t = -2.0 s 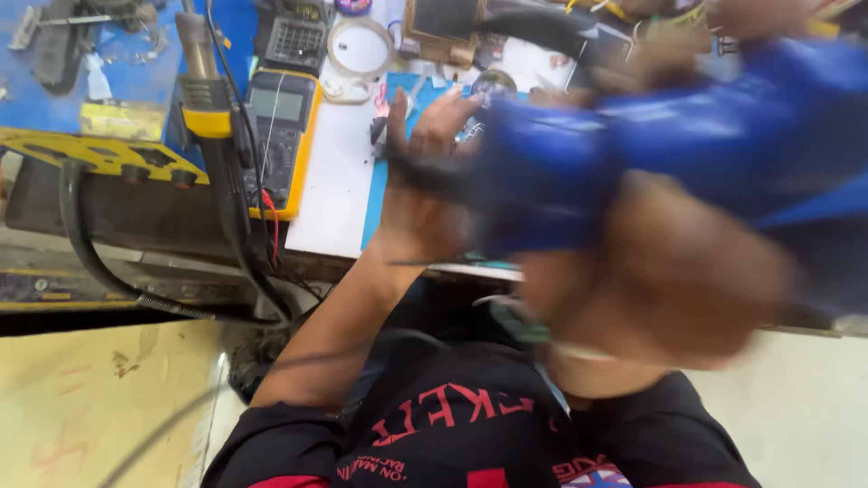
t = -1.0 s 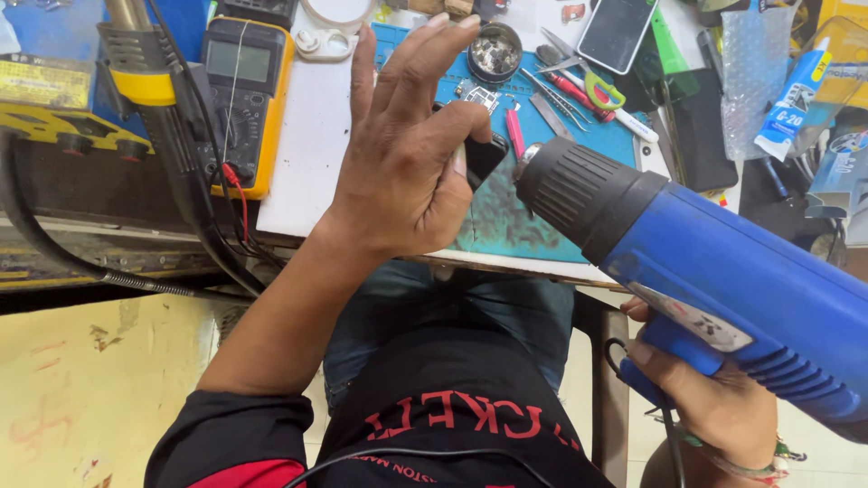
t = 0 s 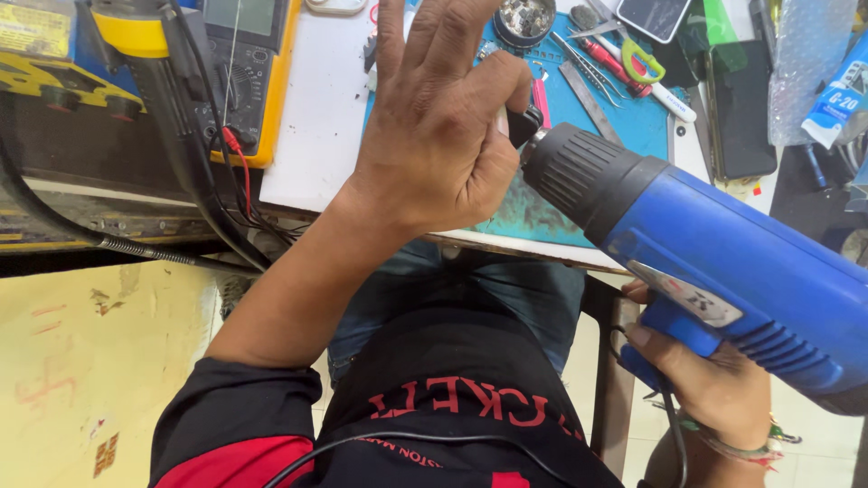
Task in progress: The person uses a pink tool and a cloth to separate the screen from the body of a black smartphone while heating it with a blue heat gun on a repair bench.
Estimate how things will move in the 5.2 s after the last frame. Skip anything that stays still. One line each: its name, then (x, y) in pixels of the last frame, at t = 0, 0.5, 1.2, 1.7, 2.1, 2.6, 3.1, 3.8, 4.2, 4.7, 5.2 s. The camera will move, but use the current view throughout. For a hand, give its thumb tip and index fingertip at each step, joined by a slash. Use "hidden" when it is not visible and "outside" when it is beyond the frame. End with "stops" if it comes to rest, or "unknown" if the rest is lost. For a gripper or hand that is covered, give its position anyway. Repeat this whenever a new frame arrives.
blue heat gun: (712, 260) (674, 267) (646, 266) (518, 140) outside (317, 31) (348, 87) (348, 87) (289, 66) (294, 106) (294, 106)
black smartphone: (519, 127) (523, 121) (526, 113) (524, 125) hidden hidden hidden hidden (484, 146) (512, 156) (512, 167)
left hand: (492, 125)/(502, 108) (486, 127)/(507, 100) (489, 112)/(511, 94) (564, 135)/(534, 74) (578, 152)/(593, 93) (633, 206)/(684, 147) (572, 217)/(574, 193) (565, 177)/(553, 165) (345, 20)/outside (407, 170)/(400, 157) (502, 206)/(510, 183)
right hand: (638, 333)/(654, 283) (601, 334)/(610, 295) (587, 334)/(596, 293) unknown

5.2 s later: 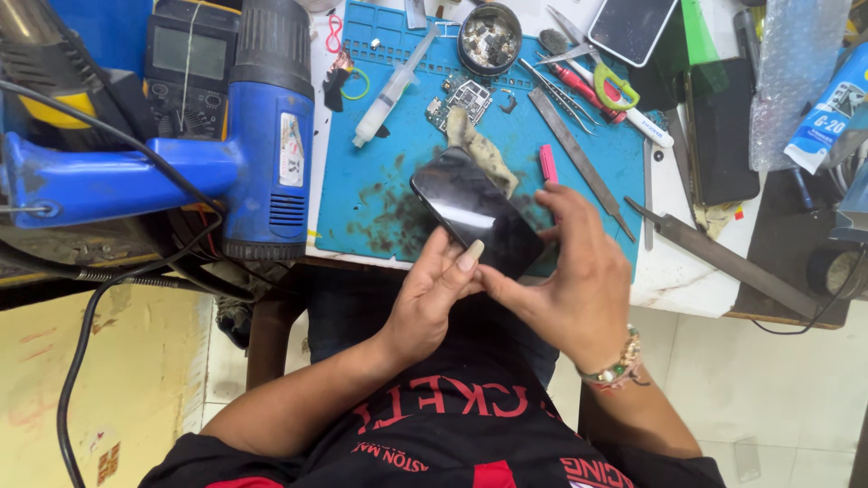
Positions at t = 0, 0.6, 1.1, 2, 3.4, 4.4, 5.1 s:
black smartphone: (477, 217) (460, 211) (483, 207) (473, 204) (488, 170) (478, 181) (468, 184)
pink utility knife: (548, 167) (548, 167) (548, 167) (639, 160) (560, 116) (552, 147) (536, 164)
stained beige cloth: (481, 152) (504, 219) (639, 148) stops
left hand: (468, 257)/(480, 224) (458, 225)/(461, 217) (487, 238)/(473, 201) (443, 251)/(433, 172) (454, 211)/(438, 138) (449, 212)/(445, 144) (435, 193)/(443, 147)
right hand: (482, 272)/(542, 196) (518, 216)/(539, 183) (676, 189)/(689, 164) (620, 194)/(621, 196) (515, 145)/(504, 121) (506, 182)/(496, 148) (501, 193)/(490, 166)

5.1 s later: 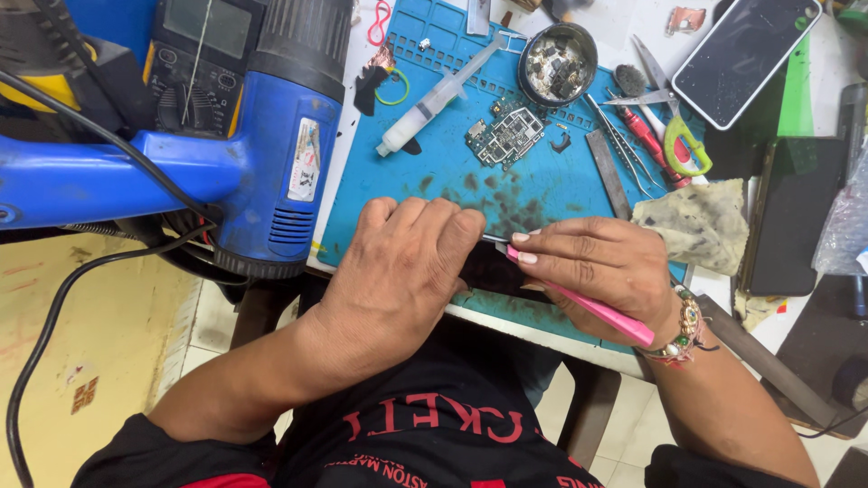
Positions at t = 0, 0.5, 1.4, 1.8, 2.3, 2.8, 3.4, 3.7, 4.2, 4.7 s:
black smartphone: (494, 267) (496, 269) (510, 275) (513, 275) (511, 278) (506, 293) (517, 295) (512, 306) (512, 305) (524, 308)
pink utility knife: (580, 296) (581, 302) (603, 317) (605, 314) (604, 319) (602, 331) (599, 339) (594, 352) (599, 352) (637, 328)
left hand: (454, 267)/(474, 224) (454, 258)/(478, 224) (475, 270)/(491, 243) (484, 292)/(480, 251) (477, 268)/(479, 257) (501, 298)/(474, 270) (490, 321)/(464, 273) (498, 330)/(459, 279) (501, 337)/(467, 290) (520, 352)/(496, 303)
right hand: (528, 278)/(524, 255) (528, 271)/(525, 253) (545, 285)/(540, 268) (542, 284)/(538, 266) (540, 288)/(537, 272) (533, 308)/(528, 289) (536, 307)/(531, 290) (531, 320)/(526, 302) (534, 320)/(530, 303) (596, 312)/(585, 276)

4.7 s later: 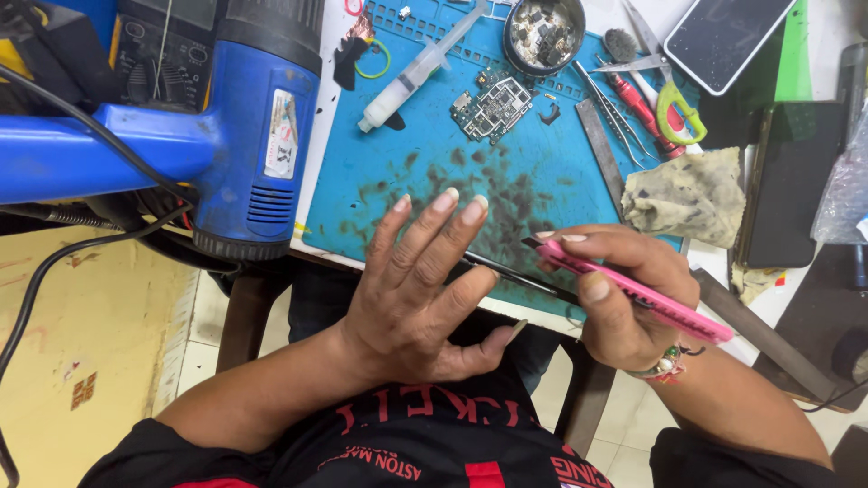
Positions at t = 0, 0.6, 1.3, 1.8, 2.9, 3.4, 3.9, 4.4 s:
black smartphone: (515, 278) (530, 283) (529, 281) (533, 282) (531, 286) (534, 288) (538, 289) (539, 293)
pink utility knife: (632, 290) (652, 297) (665, 294) (672, 297) (632, 341) (630, 357) (632, 371) (641, 381)
left hand: (513, 324)/(486, 274) (528, 337)/(502, 288) (527, 338)/(513, 281) (519, 306)/(510, 280) (501, 290)/(512, 268) (504, 290)/(512, 265) (518, 292)/(514, 265) (522, 299)/(517, 274)
right hand: (590, 277)/(577, 241) (629, 290)/(594, 251) (651, 292)/(602, 251) (666, 295)/(603, 249) (556, 329)/(565, 290) (553, 322)/(566, 296) (562, 327)/(575, 306) (571, 336)/(584, 316)

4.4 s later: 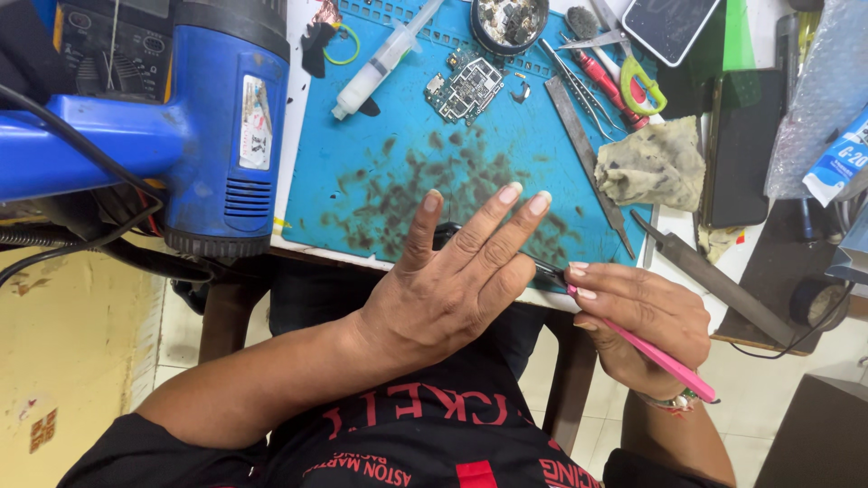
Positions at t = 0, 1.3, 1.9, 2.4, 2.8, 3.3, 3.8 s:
black smartphone: (537, 271) (540, 275) (555, 286) (549, 279) (547, 269) stops
pink utility knife: (642, 344) (755, 286) (602, 156) (605, 149) (605, 149) (605, 149) (590, 145)
left hand: (521, 278)/(514, 255) (511, 286)/(506, 265) (521, 292)/(532, 250) (512, 283)/(526, 254) (520, 278)/(525, 247) (514, 278)/(521, 257) (512, 277)/(524, 259)
right hand: (571, 310)/(581, 289) (681, 250)/(667, 237) (644, 213)/(677, 171) (665, 276)/(681, 259) (625, 283)/(650, 268) (660, 230)/(688, 207) (592, 167)/(600, 137)

